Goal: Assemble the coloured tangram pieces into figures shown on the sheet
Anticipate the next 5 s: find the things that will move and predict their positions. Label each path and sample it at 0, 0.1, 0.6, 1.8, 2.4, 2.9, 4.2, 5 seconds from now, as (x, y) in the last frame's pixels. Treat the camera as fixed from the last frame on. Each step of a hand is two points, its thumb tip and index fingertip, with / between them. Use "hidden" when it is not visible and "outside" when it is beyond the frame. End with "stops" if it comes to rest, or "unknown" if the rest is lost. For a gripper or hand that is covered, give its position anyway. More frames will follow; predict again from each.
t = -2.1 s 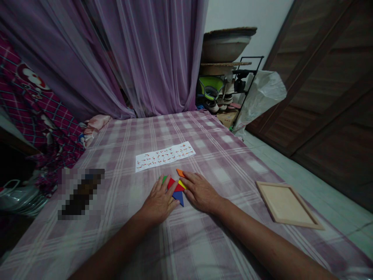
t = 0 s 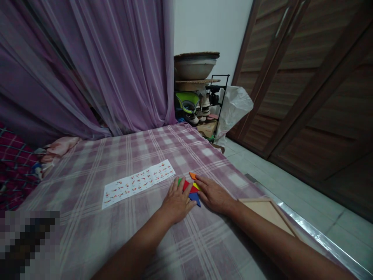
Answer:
large yellow tangram triangle: (196, 186) (198, 184) (206, 184) stops
orange parallelogram tangram piece: (192, 176) (194, 173) (199, 173) (200, 173) (200, 173) (198, 170) (202, 172) (202, 173)
left hand: (196, 203)/(191, 184) (198, 200)/(193, 182) (201, 197)/(194, 178) (140, 234)/(142, 214) stops
right hand: (198, 192)/(191, 180) (200, 190)/(193, 178) (207, 176)/(201, 169) (218, 200)/(217, 193) (211, 177)/(208, 172) (200, 174)/(197, 170) (202, 171)/(202, 169) (167, 200)/(174, 193)

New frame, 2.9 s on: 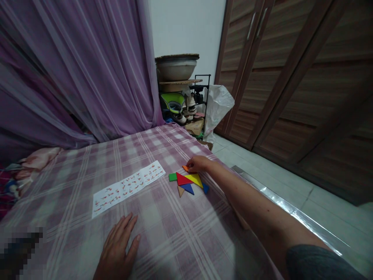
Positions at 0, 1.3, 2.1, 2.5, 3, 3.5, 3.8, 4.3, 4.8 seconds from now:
right hand: (189, 171)/(186, 168) (191, 169)/(191, 166) (158, 200)/(166, 193) (158, 198)/(166, 192) (165, 220)/(170, 205) (166, 218)/(171, 202) (166, 220)/(171, 203) (185, 205)/(188, 199) (184, 206)/(187, 196)

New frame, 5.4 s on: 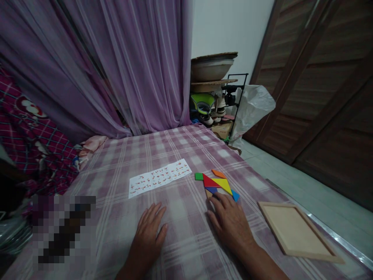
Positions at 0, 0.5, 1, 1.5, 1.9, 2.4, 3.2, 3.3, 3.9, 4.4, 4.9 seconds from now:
right hand: (212, 210)/(209, 200) (208, 213)/(204, 204) (207, 213)/(204, 203) (207, 212)/(205, 201) (205, 211)/(205, 200) (204, 211)/(204, 201) (205, 210)/(204, 200) (205, 210)/(204, 200) (207, 214)/(206, 204) (203, 213)/(204, 203) (197, 221)/(196, 219)

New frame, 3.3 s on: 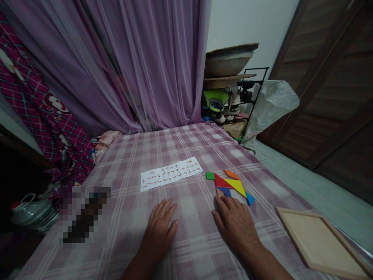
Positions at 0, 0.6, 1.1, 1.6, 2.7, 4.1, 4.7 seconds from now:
left hand: (172, 220)/(176, 205) (172, 220)/(175, 205) (173, 219)/(174, 204) (172, 218)/(174, 204) (162, 238)/(163, 217) (144, 208)/(147, 202) (145, 210)/(147, 204)
right hand: (217, 210)/(215, 199) (219, 214)/(217, 204) (214, 212)/(215, 202) (209, 220)/(207, 217) (207, 221)/(209, 222) (177, 228)/(177, 228) (176, 227)/(177, 230)

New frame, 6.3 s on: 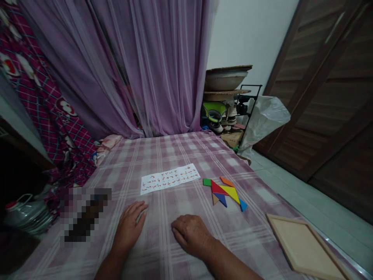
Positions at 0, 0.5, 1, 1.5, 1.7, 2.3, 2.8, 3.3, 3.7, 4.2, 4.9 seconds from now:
small light blue tangram triangle: (243, 205) (242, 202) (242, 199) (240, 198) hidden hidden hidden hidden hidden hidden hidden
left hand: (144, 212)/(147, 207) (171, 207)/(174, 198) (215, 197)/(215, 186) (217, 198)/(218, 188) (217, 198)/(218, 188) (218, 198)/(218, 188) (217, 196)/(218, 186) (217, 193)/(218, 183) (217, 193)/(217, 184) stops
right hand: (176, 231)/(174, 232) (228, 203)/(225, 197) (237, 199)/(237, 191) (237, 200)/(238, 198) (236, 200)/(237, 198) (236, 199)/(235, 199) (235, 198)/(235, 196) (236, 197)/(234, 197) (236, 197)/(234, 197) (236, 197)/(234, 197) (237, 196)/(233, 194)

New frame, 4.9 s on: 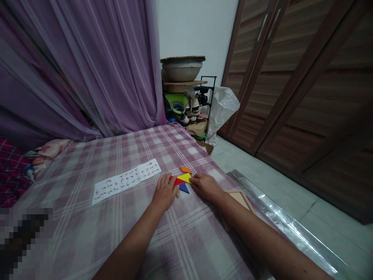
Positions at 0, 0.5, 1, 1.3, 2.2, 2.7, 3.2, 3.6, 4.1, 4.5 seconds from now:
left hand: (178, 185)/(176, 177) (170, 185)/(171, 177) (174, 206)/(177, 195) (174, 206)/(178, 194) (175, 208)/(177, 194) (164, 184)/(164, 177) (164, 182)/(166, 175) (168, 184)/(171, 174) (161, 192)/(164, 182) (161, 192)/(164, 182)
right hand: (191, 183)/(189, 182) (195, 187)/(193, 181) (188, 196)/(185, 188) (188, 193)/(182, 187) (185, 193)/(182, 189) (194, 184)/(192, 177) (196, 185)/(192, 179) (194, 181)/(191, 175) (189, 170)/(184, 168) (190, 170)/(184, 168)

